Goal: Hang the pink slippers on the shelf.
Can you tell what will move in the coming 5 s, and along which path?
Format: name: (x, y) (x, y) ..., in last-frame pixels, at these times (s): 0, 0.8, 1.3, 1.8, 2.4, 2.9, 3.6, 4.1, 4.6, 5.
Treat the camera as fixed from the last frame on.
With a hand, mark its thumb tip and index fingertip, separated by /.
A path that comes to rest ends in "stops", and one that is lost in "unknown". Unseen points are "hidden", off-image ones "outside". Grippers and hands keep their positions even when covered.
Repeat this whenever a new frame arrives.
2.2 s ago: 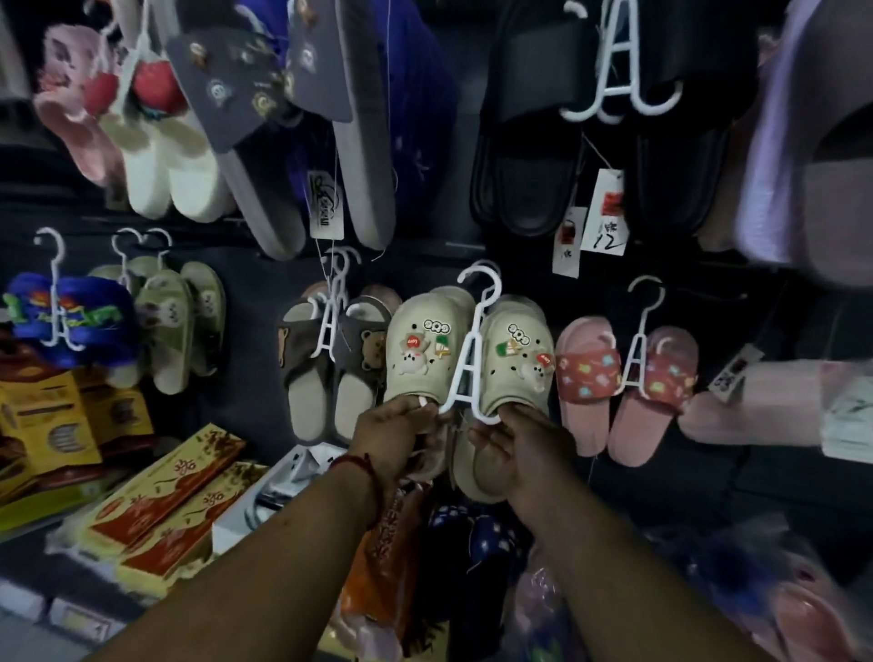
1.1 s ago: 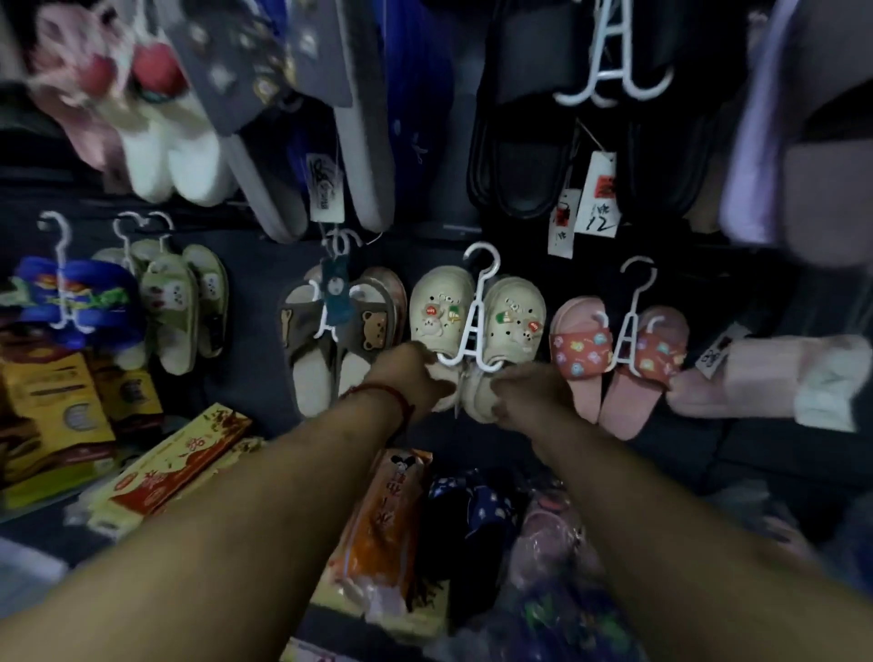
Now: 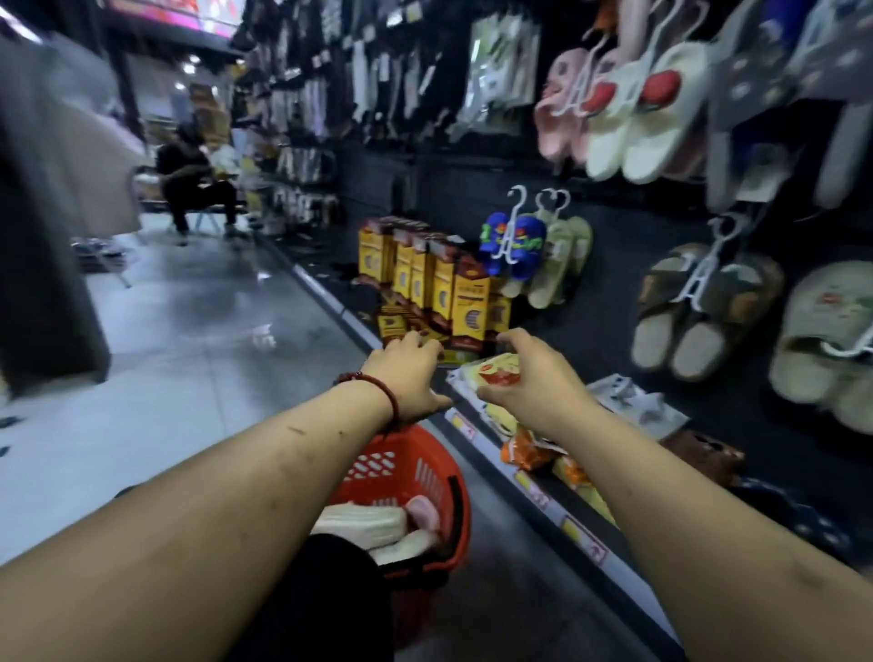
beige clog with charms and price tag: (405, 549) (405, 549) (405, 549) (405, 549) (405, 549) (405, 549) (405, 549) (405, 549) (371, 564) (336, 527)
beige clog with charms: (360, 524) (360, 524) (354, 520) (355, 530) (342, 522) (342, 492) (331, 461) (357, 502) stops
white plastic shoe hanger: hidden (299, 505) (307, 499) (314, 501) (281, 507) (250, 513) (228, 520) (265, 519) (272, 522) (251, 511)
left hand: (457, 400)/(438, 353) (283, 535)/(271, 493) (296, 516)/(302, 500) (312, 521)/(325, 517) (276, 496)/(290, 481) (235, 465)/(256, 460) (212, 472)/(226, 462) (258, 469)/(267, 459) (271, 467)/(283, 456) (239, 448)/(257, 437)
right hand: (476, 385)/(497, 331) (332, 508)/(346, 475) (328, 528)/(330, 503) (330, 539)/(329, 518) (350, 545)/(351, 502) (328, 479)/(345, 483) (340, 428)/(341, 450) (391, 450)/(400, 451) (380, 564)/(390, 549) (335, 524)/(339, 512)

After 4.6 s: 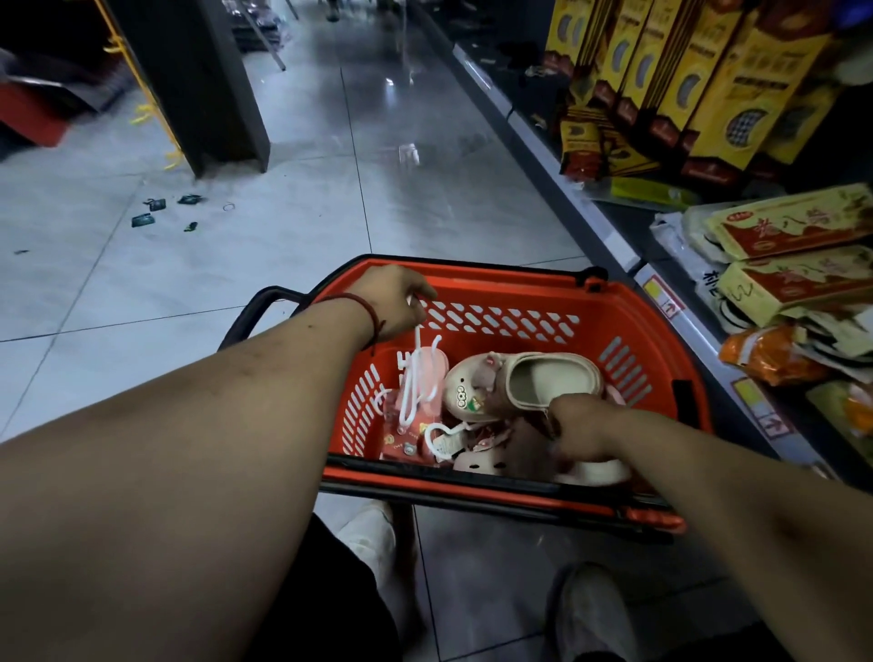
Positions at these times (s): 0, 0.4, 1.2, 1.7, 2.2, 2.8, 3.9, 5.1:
beige clog with charms and price tag: (532, 459) (505, 420) (416, 379) (427, 434) (427, 434) (478, 447) (440, 322) (424, 222)
white plastic shoe hanger: (415, 375) (392, 361) (349, 328) (395, 308) (487, 294) (517, 338) (491, 308) (487, 218)
left hand: (419, 306)/(434, 294) (380, 273)/(404, 262) (334, 270)/(345, 257) (347, 242)/(354, 228) (479, 253)/(482, 232) (496, 443)/(448, 415) (410, 335)/(420, 246) (400, 243)/(388, 202)
right hand: (543, 461)/(557, 443) (500, 407)/(508, 394) (428, 393)/(418, 381) (424, 364)/(440, 338) (490, 322)/(491, 322) (526, 345)/(536, 354) (495, 306)/(489, 319) (489, 205)/(486, 245)

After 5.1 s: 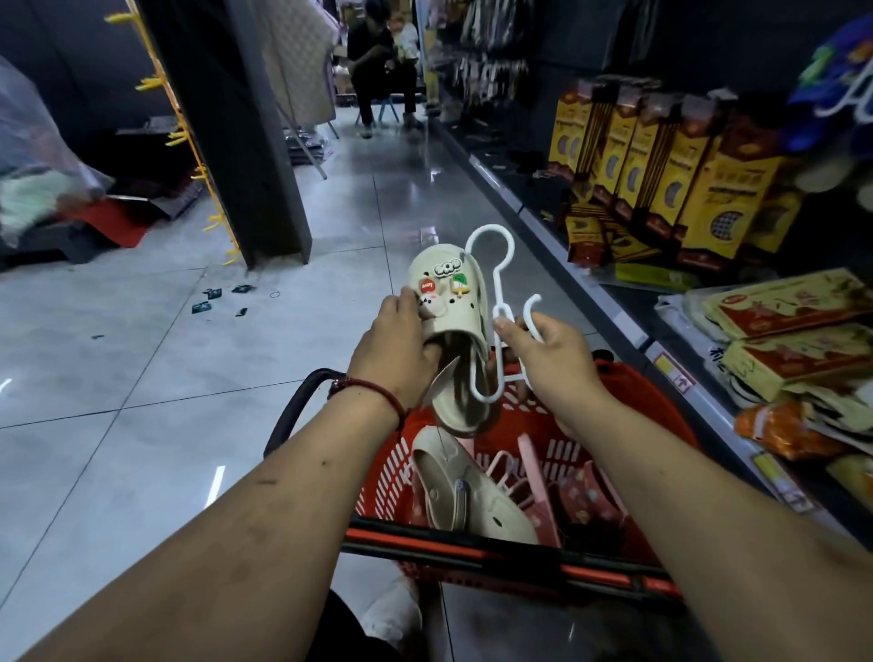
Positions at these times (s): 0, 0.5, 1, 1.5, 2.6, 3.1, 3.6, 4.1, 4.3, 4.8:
beige clog with charms and price tag: (453, 328) (461, 327) (449, 309) (418, 340) (404, 359) (427, 397) (449, 390) (460, 370) (460, 367) (412, 341)
beige clog with charms: (467, 491) (467, 491) (467, 491) (467, 491) (578, 409) (529, 446) (542, 435) (575, 380) (561, 360) (502, 372)
white plastic shoe hanger: (501, 321) (499, 294) (471, 273) (429, 314) (410, 321) (453, 387) (474, 380) (506, 383) (514, 380) (453, 327)
left hand: (433, 340)/(424, 309) (438, 345)/(425, 296) (478, 321)/(469, 311) (432, 341)/(416, 357) (426, 339)/(408, 363) (441, 394)/(430, 384) (460, 391)/(452, 387) (499, 395)/(482, 394) (497, 384)/(487, 381) (448, 352)/(437, 368)
right hand: (502, 312)/(501, 341) (497, 282)/(519, 329) (478, 277)/(498, 329) (492, 337)/(489, 375) (496, 438)/(492, 427) (545, 455)/(537, 402) (575, 443)/(585, 437) (586, 360)/(613, 337) (570, 352)/(596, 325) (519, 391)/(527, 371)

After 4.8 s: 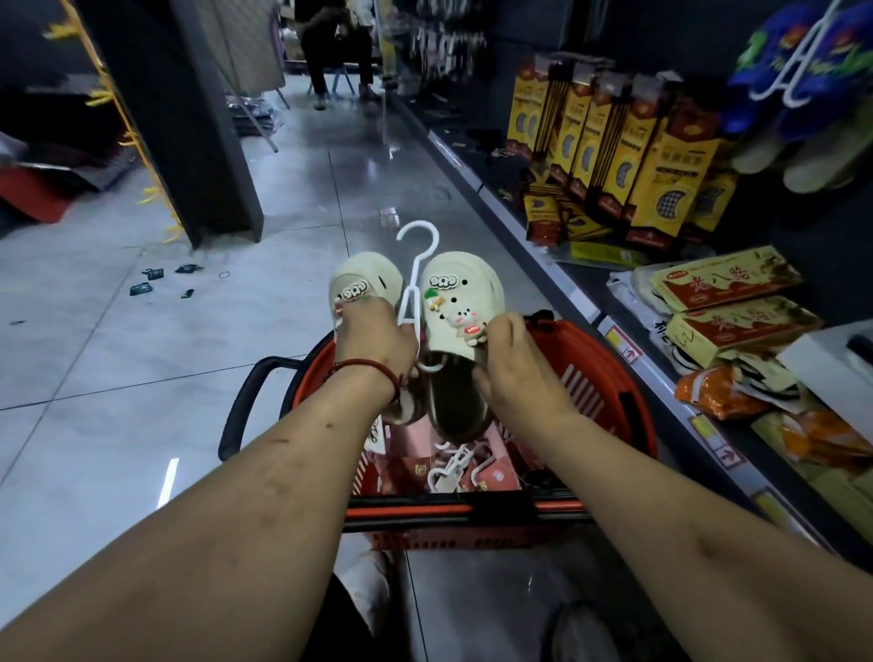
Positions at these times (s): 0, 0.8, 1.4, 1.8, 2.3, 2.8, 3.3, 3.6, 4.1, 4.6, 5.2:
beige clog with charms and price tag: (371, 314) (405, 274) (442, 270) (564, 231) outside hidden hidden hidden outside hidden hidden
beige clog with charms: (461, 338) (498, 297) (529, 301) (690, 293) outside hidden hidden hidden outside hidden hidden
white plastic shoe hanger: (413, 300) (454, 260) (495, 262) (650, 236) outside hidden hidden hidden outside hidden hidden
left hand: (409, 326)/(398, 342) (426, 309)/(428, 315) (469, 315)/(468, 328) (594, 279)/(572, 287) outside unknown
right hand: (479, 362)/(487, 342) (457, 302)/(442, 318) (492, 305)/(486, 321) (605, 280)/(600, 305) outside unknown

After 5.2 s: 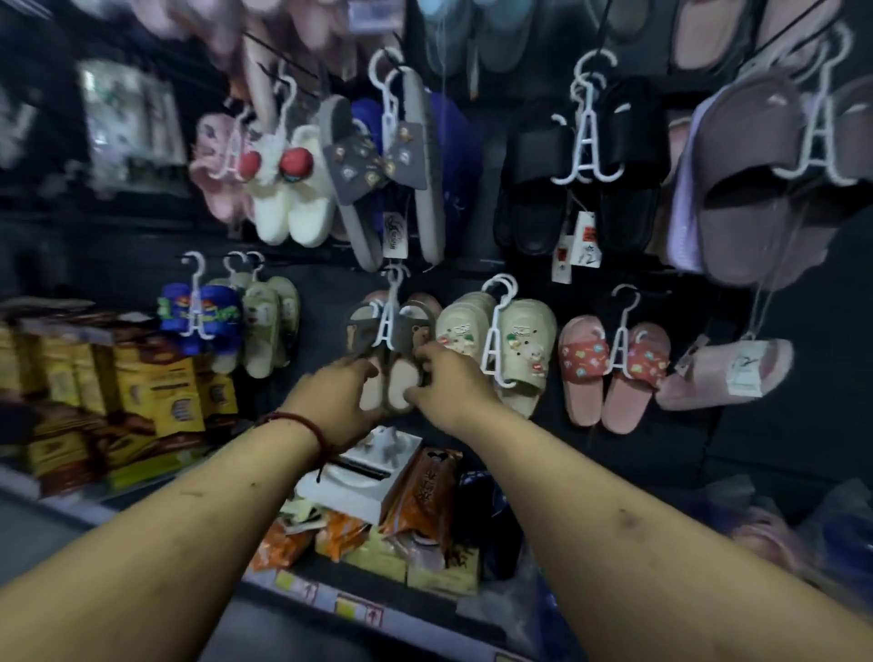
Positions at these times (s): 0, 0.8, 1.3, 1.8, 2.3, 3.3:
left hand: (396, 409)/(376, 370) outside outside outside outside unknown
right hand: (404, 390)/(409, 357) outside outside outside outside outside

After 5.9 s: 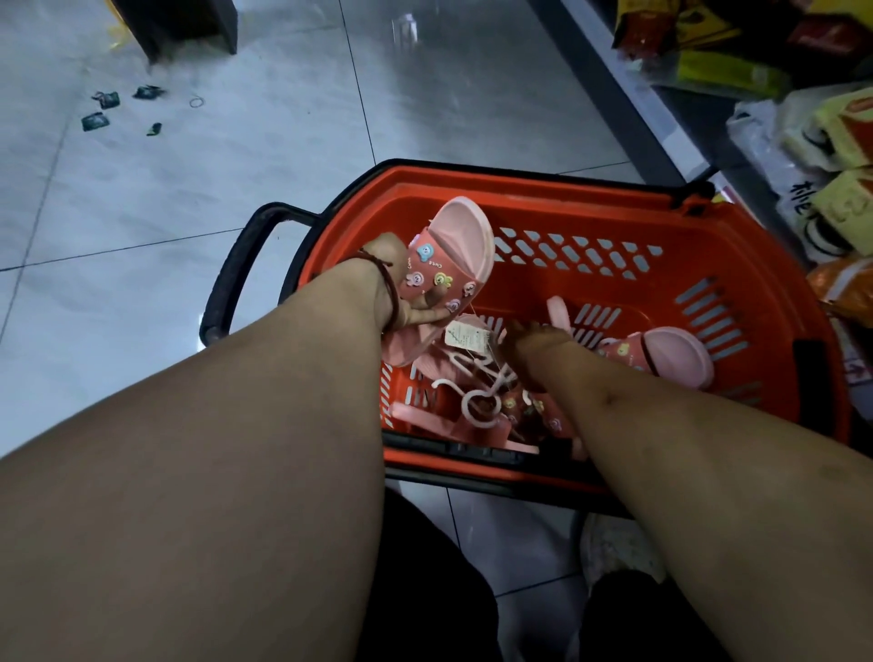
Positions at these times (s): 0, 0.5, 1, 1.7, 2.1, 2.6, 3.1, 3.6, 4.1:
pink slipper with cartoon charms: (439, 277) (464, 251) (502, 211) hidden (479, 149) (538, 130) (558, 159) (540, 206) (521, 154)
white plastic shoe hanger: (488, 366) (508, 337) (569, 348) (732, 392) (723, 402) (611, 297) (659, 180) (847, 56) (683, 148)
right hand: (524, 365)/(490, 324) (513, 338)/(520, 337) (563, 333)/(571, 339) (708, 394)/(732, 393) (690, 403)/(724, 381) (606, 284)/(627, 295) (637, 201)/(638, 216) (776, 85)/(766, 108) (657, 159)/(658, 182)

